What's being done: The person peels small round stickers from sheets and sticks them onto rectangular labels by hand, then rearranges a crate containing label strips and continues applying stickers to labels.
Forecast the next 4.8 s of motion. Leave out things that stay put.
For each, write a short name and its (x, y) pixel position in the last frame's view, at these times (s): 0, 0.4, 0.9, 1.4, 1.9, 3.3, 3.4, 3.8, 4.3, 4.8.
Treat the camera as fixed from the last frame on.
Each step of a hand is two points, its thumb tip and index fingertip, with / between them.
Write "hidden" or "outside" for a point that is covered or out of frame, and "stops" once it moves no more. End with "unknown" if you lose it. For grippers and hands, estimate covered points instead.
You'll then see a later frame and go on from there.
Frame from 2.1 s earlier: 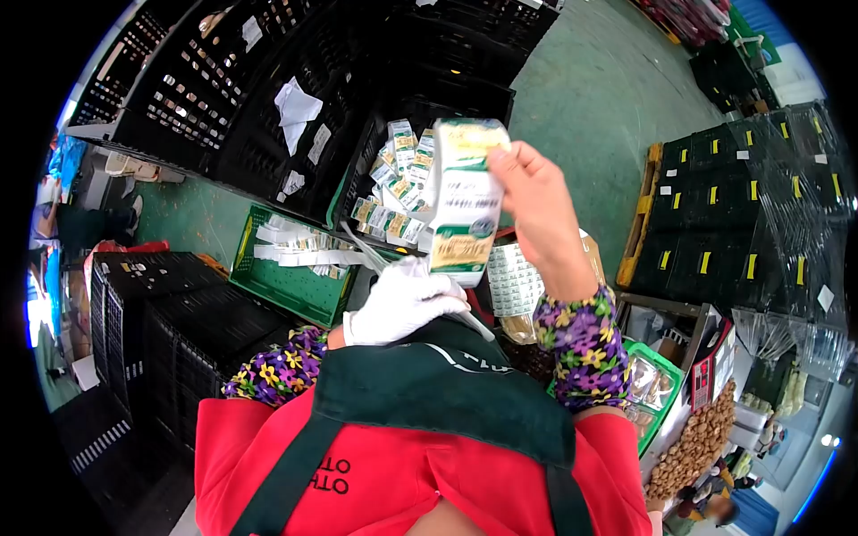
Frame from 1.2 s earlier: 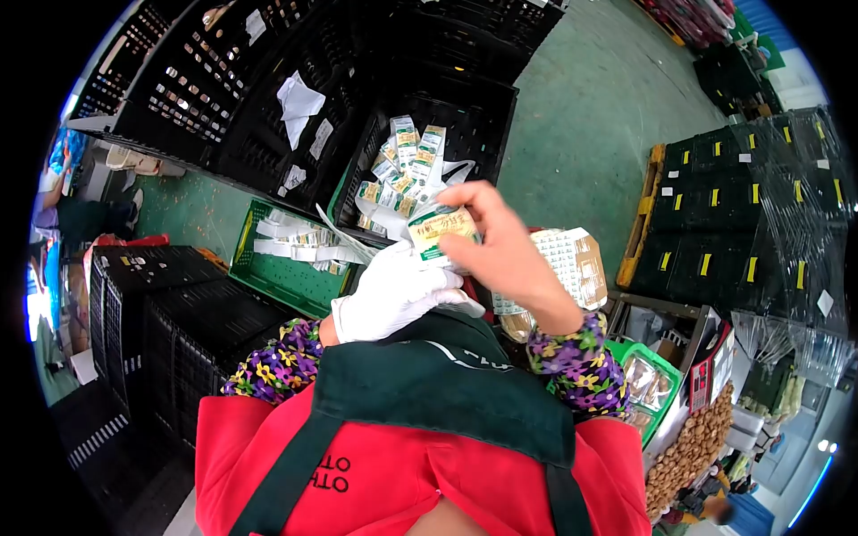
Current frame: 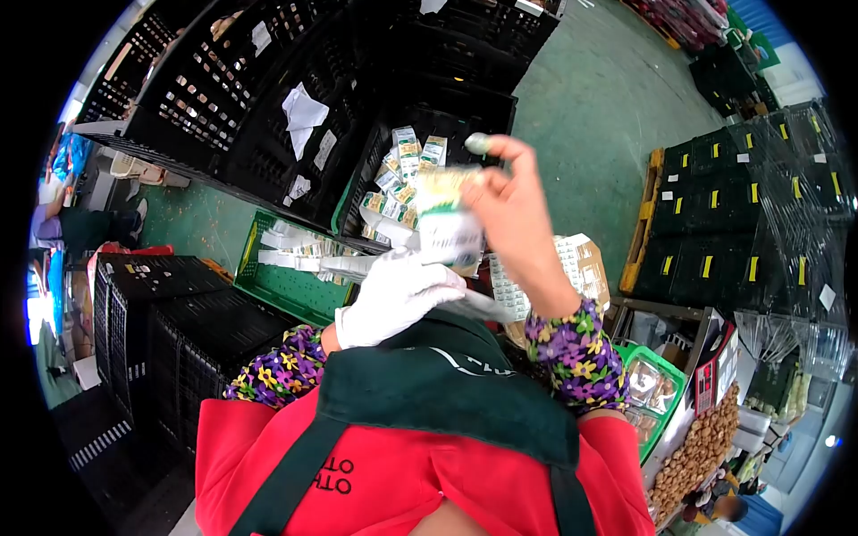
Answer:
long strip of rectangular green and white labels: (449, 217) (434, 230) (436, 232) (384, 181) (407, 185) (457, 227) (482, 211) (431, 215) (440, 221) (430, 214)
curled sheet of small round stickers: (480, 307) (443, 290) (346, 273) (444, 255) (470, 246) (489, 294) (485, 314) (469, 283) (477, 276) (469, 282)
small round sticker: (477, 143) (465, 208) hidden hidden hidden hidden hidden hidden hidden hidden
small round sticker: hidden hidden hidden hidden hidden (470, 192) (492, 137) (462, 219) hidden hidden
left hand: (460, 296)/(454, 288) (447, 279)/(443, 271) (452, 286)/(454, 275) (381, 205)/(384, 209) (399, 211)/(400, 192) (469, 272)/(473, 263) (468, 296)/(470, 288) (455, 273)/(455, 260) (455, 284)/(458, 275) (452, 272)/(453, 261)
right hand: (461, 184)/(481, 148) (475, 203)/(474, 210) (471, 215)/(471, 189) (512, 244)/(523, 214) (536, 245)/(544, 219) (473, 191)/(473, 194) (505, 135)/(501, 139) (475, 212)/(476, 225) (462, 229)/(458, 233) (472, 214)/(468, 196)

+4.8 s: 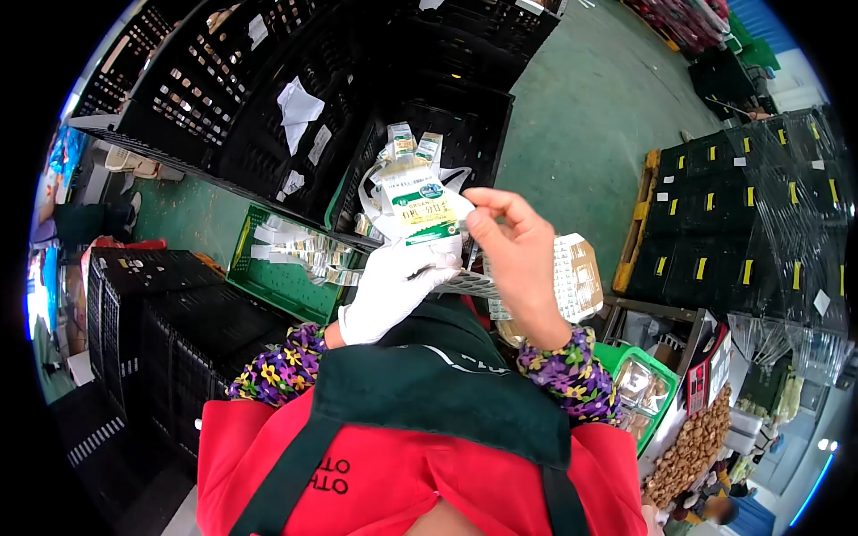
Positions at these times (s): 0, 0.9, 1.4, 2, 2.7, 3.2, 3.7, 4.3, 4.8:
long strip of rectangular green and white labels: (426, 214) (431, 221) (435, 222) (409, 197) (438, 220) (427, 222) (439, 215) (425, 223) (475, 201)
curled sheet of small round stickers: (465, 284) (467, 293) (469, 288) (452, 269) (483, 286) (459, 283) (485, 293) (463, 293) (476, 324)
small round sticker: hidden hidden hidden hidden (440, 208) (455, 218) hidden hidden hidden
left hand: (448, 274)/(449, 262) (448, 279)/(450, 268) (452, 281)/(458, 268) (411, 219)/(413, 214) (458, 269)/(460, 259) (444, 264)/(443, 259) (463, 289)/(462, 277) (459, 279)/(456, 263) (468, 313)/(465, 303)
right hand: (469, 215)/(465, 197) (474, 225)/(480, 190) (463, 234)/(468, 210) (500, 257)/(510, 246) (456, 201)/(454, 206) (468, 213)/(470, 224) (449, 223)/(456, 226) (459, 222)/(462, 207) (496, 150)/(477, 149)

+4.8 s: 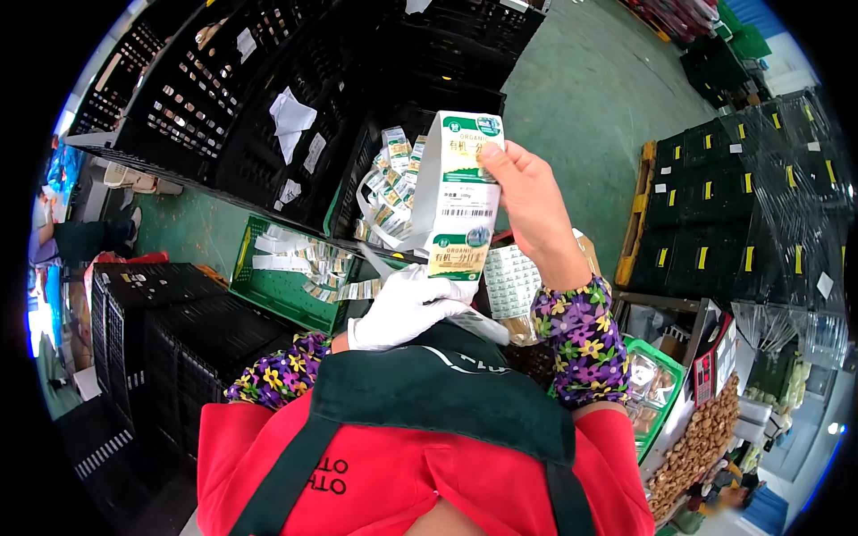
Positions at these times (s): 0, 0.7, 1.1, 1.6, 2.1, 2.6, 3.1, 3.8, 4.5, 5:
long strip of rectangular green and white labels: (464, 198) (425, 226) (389, 195) (410, 205) (472, 202) (420, 222) (444, 208) (420, 229) (431, 234) (415, 217)
curled sheet of small round stickers: (472, 322) (454, 291) (434, 258) (433, 264) (468, 319) (453, 286) (464, 290) (463, 295) (461, 302) (440, 276)
small round sticker: hidden hidden hidden hidden (500, 111) (439, 230) hidden hidden hidden hidden
left hand: (463, 311)/(460, 301) (447, 280)/(445, 265) (399, 223)/(405, 218) (424, 231)/(425, 224) (461, 297)/(460, 289) (443, 266)/(440, 254) (453, 284)/(450, 269) (449, 276)/(444, 260) (445, 277)/(439, 273) (428, 256)/(431, 244)
right hand: (481, 147)/(463, 147) (443, 233)/(443, 211) (468, 256)/(481, 251) (455, 249)/(453, 244) (507, 111)/(502, 120) (447, 222)/(451, 240) (452, 199)/(438, 191) (461, 223)/(467, 218) (459, 240)/(464, 212) (456, 259)/(462, 247)

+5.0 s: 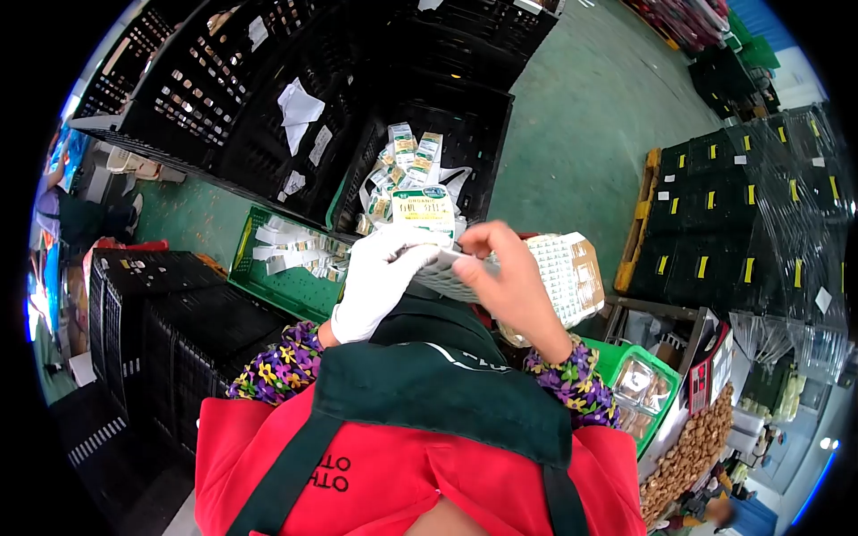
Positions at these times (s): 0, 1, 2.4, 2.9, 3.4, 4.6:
long strip of rectangular green and white labels: (422, 214) (463, 220) (464, 242) (471, 193) (368, 176) (347, 201)
curled sheet of small round stickers: (445, 275) (481, 323) (531, 324) (513, 279) (395, 242) (379, 259)
flat sheet of small round stickers: (552, 275) (552, 275) (552, 275) (552, 275) (552, 275) (557, 241)
left hand: (433, 254)/(437, 242) (461, 300)/(462, 294) (452, 277)/(450, 275) (465, 199)/(464, 202) (347, 187)/(350, 194) (337, 226)/(335, 230)
right hand: (462, 258)/(468, 246) (499, 189)/(518, 164) (471, 264)/(489, 246) (590, 284)/(592, 285) (519, 290)/(520, 285) (514, 232)/(550, 233)

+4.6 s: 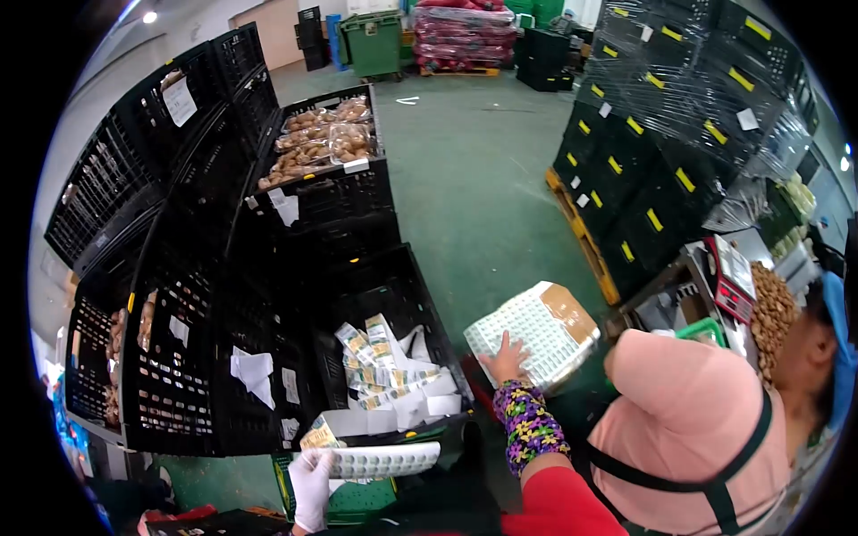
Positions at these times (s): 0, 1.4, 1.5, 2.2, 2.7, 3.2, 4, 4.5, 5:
long strip of rectangular green and white labels: (326, 431) (388, 415) (394, 413) (381, 422) (408, 420) (408, 444) (413, 410) (433, 399) (398, 483)
curled sheet of small round stickers: (379, 460) (413, 446) (418, 444) (421, 449) (436, 447) (459, 468) (476, 416) (496, 392) (445, 487)
black plastic crate of label strips: (379, 346) (379, 346) (379, 346) (379, 346) (379, 346) (379, 346) (379, 346) (379, 346) (404, 352)
flat sheet of small round stickers: (516, 338) (496, 307) (496, 307) (505, 308) (509, 314) (516, 319) (529, 299) (556, 276) (373, 390)
red stool with cardboard-padded seat: (539, 338) (539, 338) (539, 338) (539, 338) (539, 338) (539, 338) (547, 286) (551, 283) (389, 381)
left hand: (331, 453)/(332, 457) (375, 438)/(371, 426) (380, 434)/(375, 426) (368, 443)/(371, 449) (396, 436)/(388, 427) (401, 463)/(405, 463) (429, 427)/(432, 430) (450, 413)/(452, 416) (407, 526)/(416, 526)
right hand: (483, 354)/(511, 331) (477, 338)/(486, 317) (476, 338)/(484, 317) (475, 333)/(489, 314) (466, 346)/(471, 341) (521, 402)/(521, 395) (549, 304)/(558, 294) (566, 280)/(572, 268) (462, 352)/(458, 352)

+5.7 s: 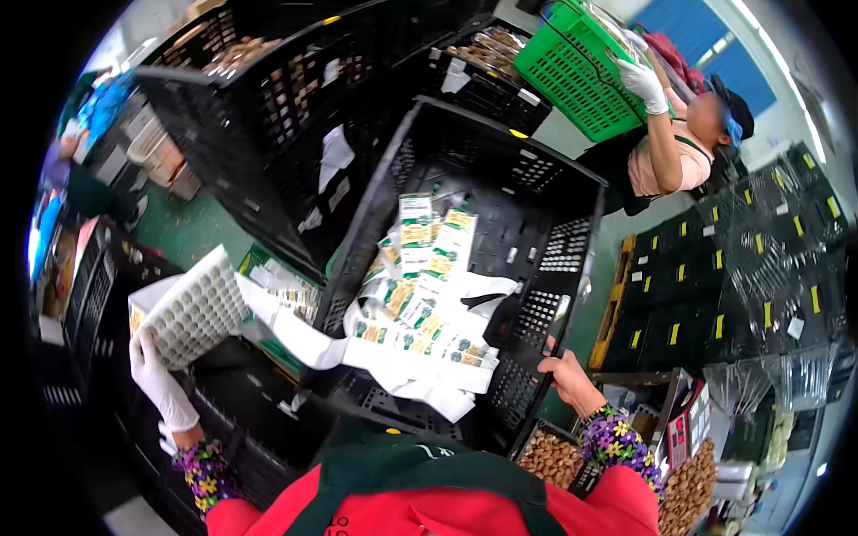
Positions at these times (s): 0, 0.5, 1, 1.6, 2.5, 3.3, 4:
long strip of rectangular green and white labels: (275, 315) (289, 259) (299, 234) (285, 269) (277, 266) (288, 265) (294, 265)
curled sheet of small round stickers: (196, 310) (218, 249) (241, 236) (231, 263) (216, 281) (232, 277) (232, 271)
black plastic crate of label strips: (463, 275) (457, 285) (465, 297) (439, 292) (423, 281) (422, 314) (442, 305)
left hand: (144, 330)/(152, 326) (176, 238)/(181, 239) (205, 217)/(208, 219) (195, 244)/(199, 246) (183, 267)/(187, 269) (203, 258)/(207, 263) (203, 255)/(207, 259)
right hand: (541, 366)/(535, 337) (523, 395)/(529, 369) (514, 409)/(527, 388) (494, 409)/(508, 387) (494, 428)/(516, 398) (496, 464)/(522, 439) (503, 458)/(534, 437)

